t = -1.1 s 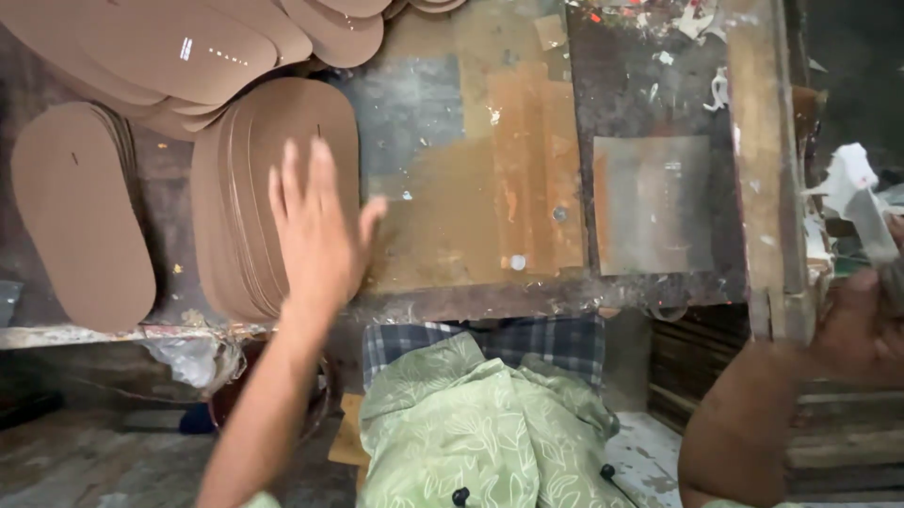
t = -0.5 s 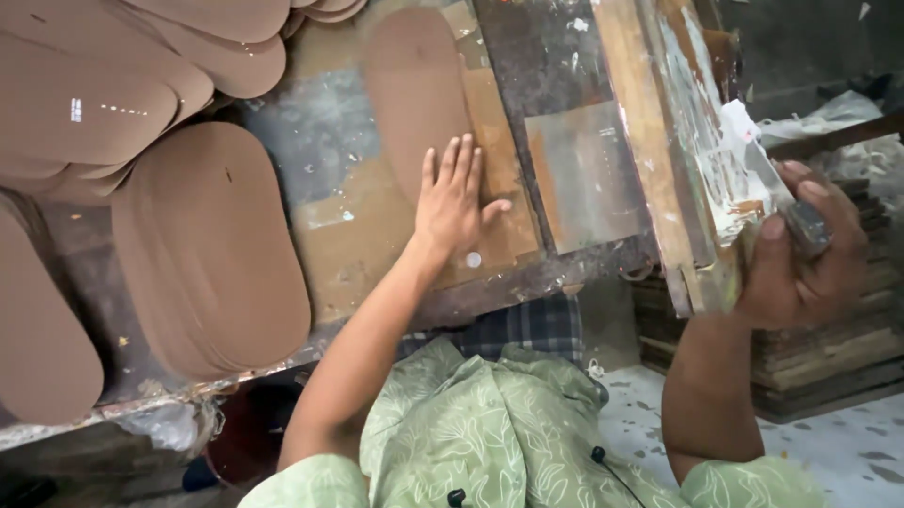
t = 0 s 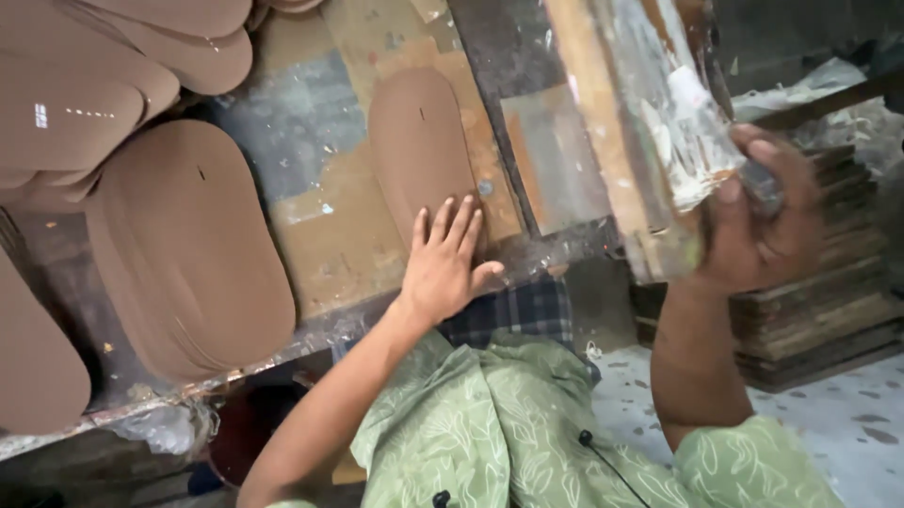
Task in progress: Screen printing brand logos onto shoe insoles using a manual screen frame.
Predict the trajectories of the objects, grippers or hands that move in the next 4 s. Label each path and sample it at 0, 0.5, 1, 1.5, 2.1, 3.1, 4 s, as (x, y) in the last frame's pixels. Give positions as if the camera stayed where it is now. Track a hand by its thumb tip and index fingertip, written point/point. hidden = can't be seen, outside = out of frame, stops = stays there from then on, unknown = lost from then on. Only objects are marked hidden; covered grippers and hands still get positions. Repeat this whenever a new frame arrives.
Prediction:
wooden screen printing frame: (636, 127) (647, 141) (644, 128) (651, 125) (643, 132) (514, 123) (515, 124)
small ink-covered squeegee: (723, 138) (739, 153) (732, 145) (740, 145) (727, 146) (530, 218) (445, 222)
brown shoe insole: (422, 162) (418, 138) (420, 162) (421, 135) (419, 143) hidden hidden
left hand: (506, 277)/(477, 218) (506, 243)/(476, 186) (504, 279)/(480, 215) (500, 256)/(481, 189) (497, 304)/(486, 232) (423, 234)/(398, 203) (408, 248)/(370, 220)
right hand: (743, 187)/(766, 156) (752, 188)/(778, 156) (746, 180)/(775, 152) (762, 186)/(783, 155) (745, 190)/(766, 159) (549, 232)/(517, 217) (474, 235)/(448, 219)

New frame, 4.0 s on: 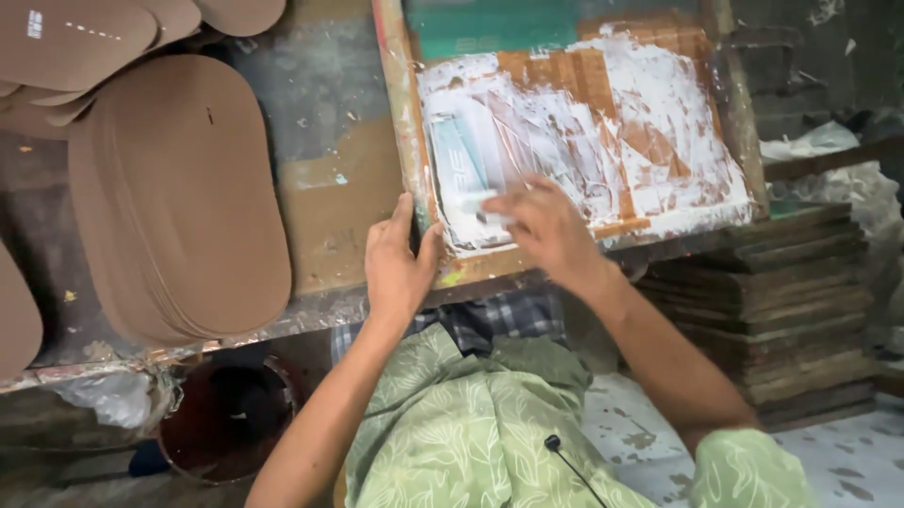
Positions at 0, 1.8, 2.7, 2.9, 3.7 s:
wooden screen printing frame: (568, 120) (731, 106) (729, 190) (713, 175) (583, 128)
small ink-covered squeegee: (483, 209) hidden (840, 198) (814, 185) (468, 144)
brown shoe insole: (206, 190) (189, 198) (456, 137) (460, 129) hidden
left hand: (438, 231)/(401, 196) (259, 191)/(163, 130) (533, 288)/(519, 211) (529, 287)/(516, 208) (444, 245)/(406, 203)
right hand: (510, 226)/(488, 205) (793, 223)/(799, 209) (851, 259)/(887, 234) (822, 231)/(859, 200) (486, 180)/(464, 161)

